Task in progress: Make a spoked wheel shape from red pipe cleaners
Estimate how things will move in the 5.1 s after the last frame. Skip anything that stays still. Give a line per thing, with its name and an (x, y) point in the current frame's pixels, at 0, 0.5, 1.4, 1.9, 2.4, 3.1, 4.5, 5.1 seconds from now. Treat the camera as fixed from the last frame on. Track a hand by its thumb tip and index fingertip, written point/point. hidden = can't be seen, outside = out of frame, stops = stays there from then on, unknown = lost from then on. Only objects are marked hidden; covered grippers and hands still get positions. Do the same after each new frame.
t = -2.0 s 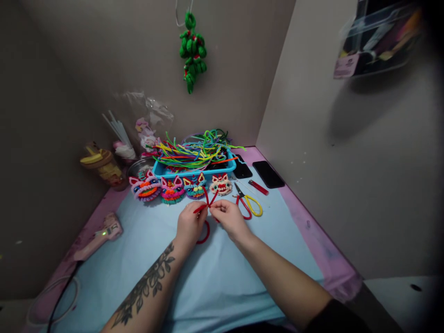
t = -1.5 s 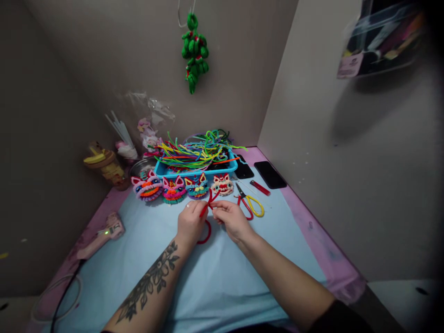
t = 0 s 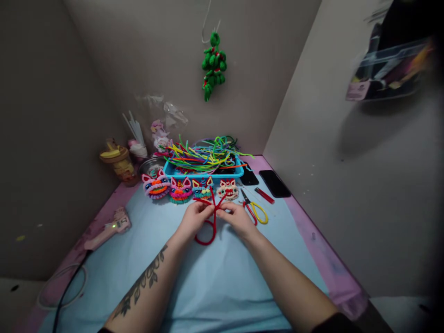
bunch of red pipe cleaner spokes: (215, 207) (222, 204) (230, 202) (224, 197) (222, 198) (218, 208) (218, 207) (214, 207)
left hand: (216, 206)/(214, 211) (218, 212)/(212, 202) (227, 214)/(215, 205) (216, 211)/(206, 201) (208, 202)/(201, 191) (220, 213)/(218, 214) (215, 209)/(215, 212) (212, 208)/(212, 212)
right hand: (217, 209)/(218, 211) (223, 203)/(228, 210) (232, 196)/(235, 202) (236, 199)/(234, 193) (228, 204)/(228, 205) (226, 205)/(226, 211) (220, 208)/(224, 211) (218, 211)/(220, 208)

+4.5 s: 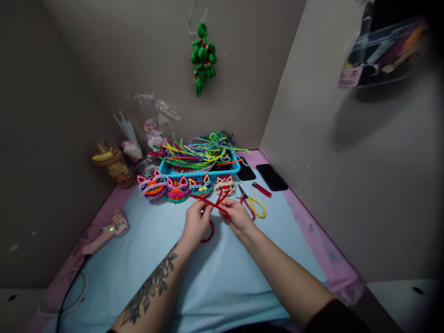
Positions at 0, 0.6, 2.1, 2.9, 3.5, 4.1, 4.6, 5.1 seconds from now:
right hand: (217, 206)/(221, 209) (215, 208)/(217, 205) (217, 204)/(218, 212) (218, 209)/(215, 209) (218, 202)/(218, 206) (217, 208)/(214, 211) (223, 200)/(223, 200) (226, 205)/(227, 192)

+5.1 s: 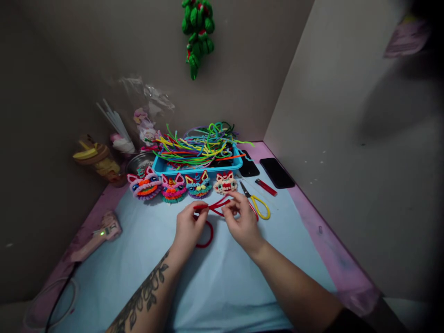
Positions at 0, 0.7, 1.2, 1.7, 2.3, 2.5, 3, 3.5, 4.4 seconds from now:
left hand: (206, 209)/(208, 208) (211, 210)/(209, 208) (214, 214)/(212, 206) (208, 212)/(212, 209) (210, 214)/(213, 212) (212, 213)/(213, 215) (213, 209)/(210, 217) (215, 211)/(211, 214) (214, 214)/(215, 214)
right hand: (226, 208)/(227, 194) (222, 209)/(219, 212) (221, 211)/(217, 214) (222, 211)/(217, 214) (223, 211)/(220, 214) (219, 213)/(217, 216) (215, 215)/(216, 214) (216, 216)/(219, 217) (217, 217)/(222, 217)

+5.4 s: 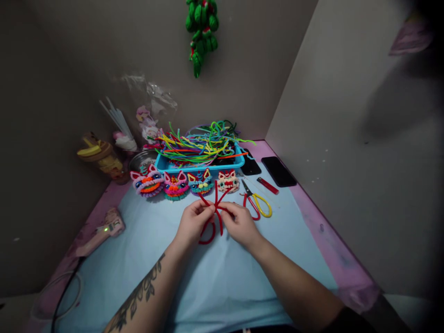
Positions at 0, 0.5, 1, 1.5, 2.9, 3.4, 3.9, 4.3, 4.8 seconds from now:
short straight red pipe cleaner: hidden hidden hidden hidden (228, 206) (229, 206) (233, 209) (238, 208) (233, 206)
left hand: (216, 207)/(213, 208) (219, 209)/(215, 210) (219, 209)/(214, 208) (218, 211)/(215, 212) (214, 211)/(213, 203) (217, 208)/(215, 212) stops
right hand: (222, 211)/(214, 208) (225, 213)/(215, 214) (223, 208)/(222, 209) (221, 209)/(221, 209) (220, 212)/(223, 215) (219, 212)/(221, 213) (220, 207)/(221, 205) (224, 203)/(225, 206) (218, 209)/(218, 211)

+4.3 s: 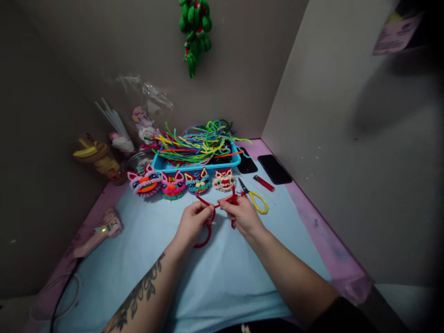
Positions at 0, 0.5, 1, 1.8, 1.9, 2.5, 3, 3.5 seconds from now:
bunch of red pipe cleaner spokes: (212, 207) (213, 206) (212, 205) (210, 206) (210, 206) (178, 195) (197, 206) (198, 205)
short straight red pipe cleaner: (234, 205) (229, 204) (227, 205) (229, 204) (229, 204) (230, 202) (228, 212) (224, 208)
left hand: (216, 207)/(211, 215) (217, 206)/(212, 213) (214, 207)/(210, 205) (211, 207)/(210, 208) (208, 206)/(208, 209) (171, 188)/(170, 193) (202, 198)/(203, 201) (202, 198)/(203, 200)
right hand: (220, 201)/(221, 204) (214, 207)/(215, 209) (213, 209)/(217, 209) (216, 208)/(220, 210) (216, 209)/(220, 210) (218, 207)/(222, 208) (216, 211)/(220, 213) (213, 212)/(213, 212)

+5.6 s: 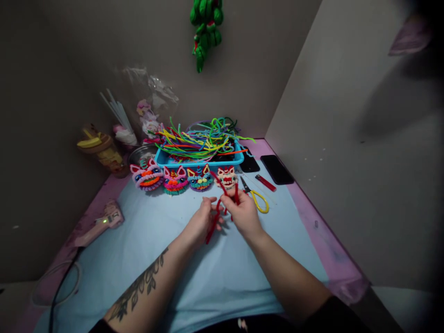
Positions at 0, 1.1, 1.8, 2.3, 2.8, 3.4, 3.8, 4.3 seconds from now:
bunch of red pipe cleaner spokes: (215, 218) (217, 214) (214, 202) (213, 200) (212, 200) (201, 195) (203, 196) (196, 194)
short straight red pipe cleaner: (237, 195) (242, 200) (232, 201) (229, 199) (228, 200) (225, 203) (227, 201) (238, 206)
left hand: (210, 195)/(220, 202) (223, 208)/(219, 213) (216, 203)/(213, 206) (218, 203)/(216, 202) (216, 203)/(212, 200) (204, 195)/(197, 191) (207, 196)/(199, 191) (199, 193)/(189, 190)
right hand: (222, 196)/(225, 200) (232, 188)/(234, 194) (217, 204)/(221, 203) (217, 205)/(219, 205) (216, 205)/(219, 206) (211, 209)/(214, 205) (216, 207)/(219, 209) (225, 197)/(223, 194)

